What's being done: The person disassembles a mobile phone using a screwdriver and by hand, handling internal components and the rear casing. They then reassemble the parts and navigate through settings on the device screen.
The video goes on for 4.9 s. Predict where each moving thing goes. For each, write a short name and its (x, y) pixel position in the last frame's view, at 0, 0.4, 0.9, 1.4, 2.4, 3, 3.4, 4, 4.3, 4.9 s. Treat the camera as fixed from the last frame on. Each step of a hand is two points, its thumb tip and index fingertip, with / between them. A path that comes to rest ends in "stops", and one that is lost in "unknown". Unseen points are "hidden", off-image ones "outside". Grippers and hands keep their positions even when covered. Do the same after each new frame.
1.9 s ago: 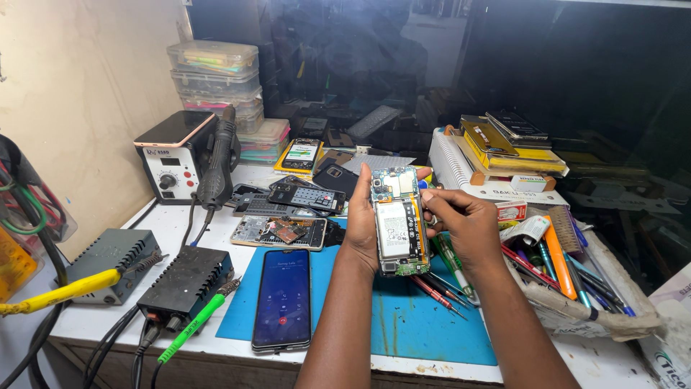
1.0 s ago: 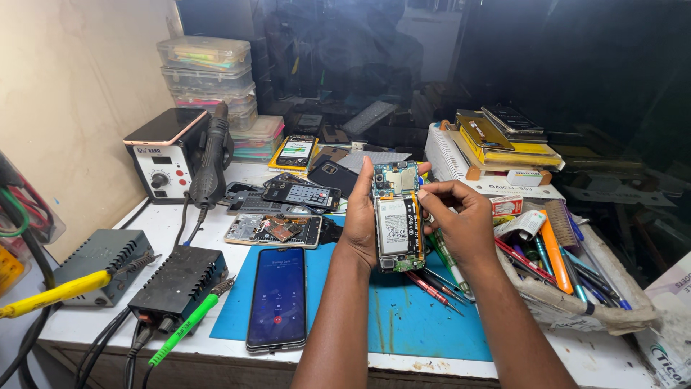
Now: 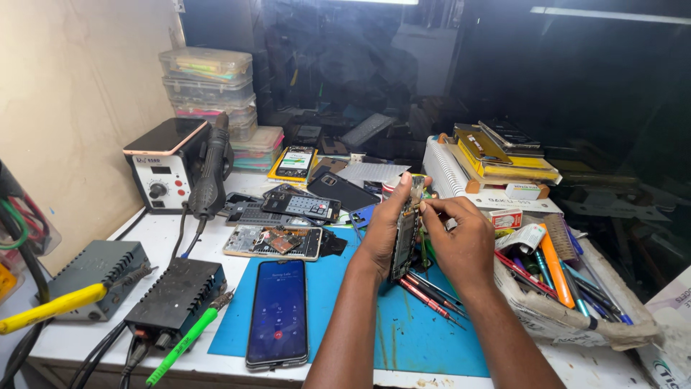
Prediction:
opened smartphone with exposed battery: (407, 229) (409, 232) (409, 231) (408, 230) (358, 218) (360, 218) (348, 222) (338, 221) stops
blue plastic phone midframe: (367, 219) (367, 219) (367, 219) (367, 219) (367, 219) (367, 219) (367, 219) (367, 219) (367, 219) (381, 242)
left hand: (404, 175)/(434, 181) (409, 177)/(437, 182) (412, 177)/(438, 183) (406, 178)/(435, 183) (300, 194)/(347, 170) (302, 195)/(351, 171) (285, 212)/(329, 183) (273, 217)/(315, 187) stops
right hand: (425, 209)/(427, 201) (426, 208)/(430, 204) (428, 208)/(432, 206) (427, 208)/(430, 205) (408, 219)/(404, 227) (395, 232)/(396, 235) (404, 227)/(409, 250) (376, 300)/(376, 293) (411, 223)/(412, 218) (399, 240)/(407, 223)

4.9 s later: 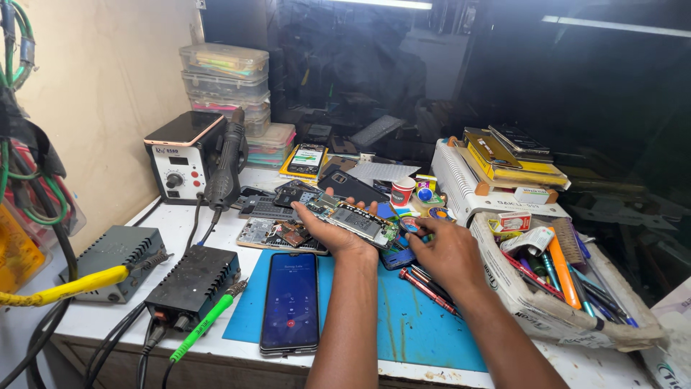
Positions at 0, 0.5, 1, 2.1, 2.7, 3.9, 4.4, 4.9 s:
opened smartphone with exposed battery: (350, 219) (360, 219) (394, 241) (393, 213) (397, 210) (396, 211) (383, 212) (383, 216)
blue plastic phone midframe: (393, 240) (405, 227) (429, 184) (391, 167) (404, 166) (407, 161) (439, 138) (436, 136)
left hand: (293, 210)/(330, 188) (302, 199)/(339, 188) (378, 180)/(397, 201) (371, 164)/(403, 162) (384, 167)/(413, 162) (385, 164)/(412, 163) (328, 179)/(389, 166) (327, 182)/(382, 175)
right hand: (411, 238)/(418, 222) (424, 220)/(440, 194) (445, 204)/(457, 179) (440, 195)/(435, 186) (431, 200)/(431, 195) (439, 199)/(434, 205) (461, 187)/(459, 185) (461, 186)/(460, 183)

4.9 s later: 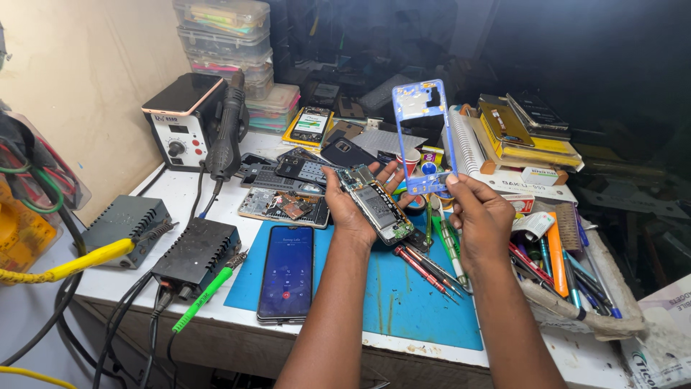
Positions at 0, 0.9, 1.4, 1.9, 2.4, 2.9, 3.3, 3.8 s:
opened smartphone with exposed battery: (375, 204) (370, 204) (357, 200) (355, 197) (364, 197) (369, 186) (373, 178) (373, 178)
blue plastic phone midframe: (424, 137) (386, 164) (413, 142) (407, 147) (416, 152) (413, 157) (403, 182) (385, 188)
left hand: (321, 170)/(376, 163) (312, 176)/(361, 174) (316, 172)/(366, 170) (331, 170)/(369, 164) (342, 175)/(372, 177) (347, 157)/(377, 174) (364, 160)/(344, 164) (371, 158)/(346, 157)
right hand: (451, 182)/(451, 177) (417, 196)/(424, 187) (450, 180)/(456, 169) (442, 188)/(448, 177) (444, 188)/(451, 177) (442, 194)/(449, 185) (422, 207)/(422, 207) (415, 217)/(409, 217)

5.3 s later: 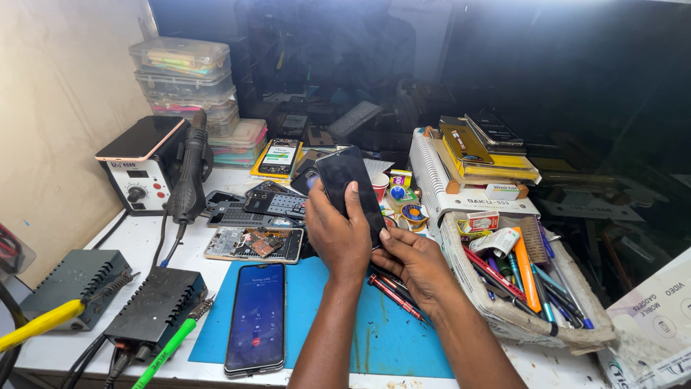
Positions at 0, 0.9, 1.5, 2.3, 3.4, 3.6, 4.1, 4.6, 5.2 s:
opened smartphone with exposed battery: (352, 199) (352, 197) (349, 213) (347, 218) (379, 238) (375, 242) (357, 235) (342, 230) (333, 230)
blue plastic phone midframe: (355, 202) (354, 199) (350, 214) (352, 214) (381, 232) (378, 236) (357, 232) (345, 227) (337, 224)
left hand: (353, 186)/(323, 178) (351, 189)/(314, 174) (312, 184)/(329, 177) (307, 187)/(313, 178) (385, 222)/(389, 212) (380, 222)/(383, 211) (347, 203)/(350, 196) (317, 200)/(314, 189) (295, 202)/(296, 192)
right hand: (385, 234)/(376, 235) (386, 232)/(379, 224) (384, 238)/(378, 234) (371, 237)/(375, 221) (393, 229)/(391, 204) (389, 229)/(385, 210) (373, 237)/(370, 219) (368, 243)/(366, 230) (368, 249)/(364, 235)

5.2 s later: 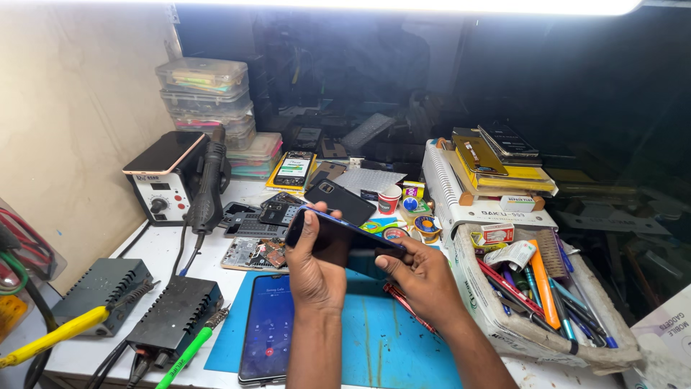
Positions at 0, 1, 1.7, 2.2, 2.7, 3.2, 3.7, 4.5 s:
opened smartphone with exposed battery: (345, 242) (363, 226) (374, 248) (380, 252) (387, 253) (387, 253) (367, 247) (346, 214)
blue plastic phone midframe: (349, 236) (363, 226) (374, 248) (380, 252) (387, 253) (387, 253) (368, 246) (350, 211)
left hand: (308, 214)/(309, 204) (350, 190)/(360, 194) (380, 214)/(382, 217) (393, 227)/(392, 222) (356, 197)/(396, 206) (346, 202)/(387, 200) (328, 200)/(354, 195) (339, 195)/(328, 189)
right hand: (379, 260)/(376, 246) (401, 237)/(386, 238) (396, 247)/(383, 258) (400, 243)/(385, 250) (410, 239)/(390, 246) (409, 241)/(392, 248) (392, 243)/(381, 247) (371, 215)/(360, 223)

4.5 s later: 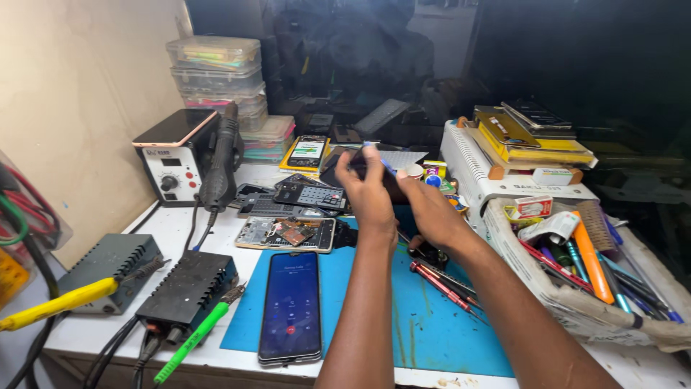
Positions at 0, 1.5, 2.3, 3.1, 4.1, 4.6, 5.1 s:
opened smartphone with exposed battery: (373, 176) (402, 176) (404, 175) (400, 176) (397, 177) (401, 176) (393, 181)
blue plastic phone midframe: (377, 173) (402, 177) (404, 176) (400, 177) (397, 178) (401, 177) (393, 182)
left hand: (366, 153)/(350, 153) (367, 158)/(405, 154) (369, 151)/(414, 149) (362, 157)/(405, 157) (360, 159)/(397, 154) (364, 154)/(413, 155) (354, 160)/(410, 156)
right hand: (404, 171)/(388, 187) (416, 194)/(399, 175) (406, 197)/(397, 185) (418, 174)/(392, 185) (412, 185)/(393, 190) (429, 162)/(394, 177) (438, 157)/(405, 181)

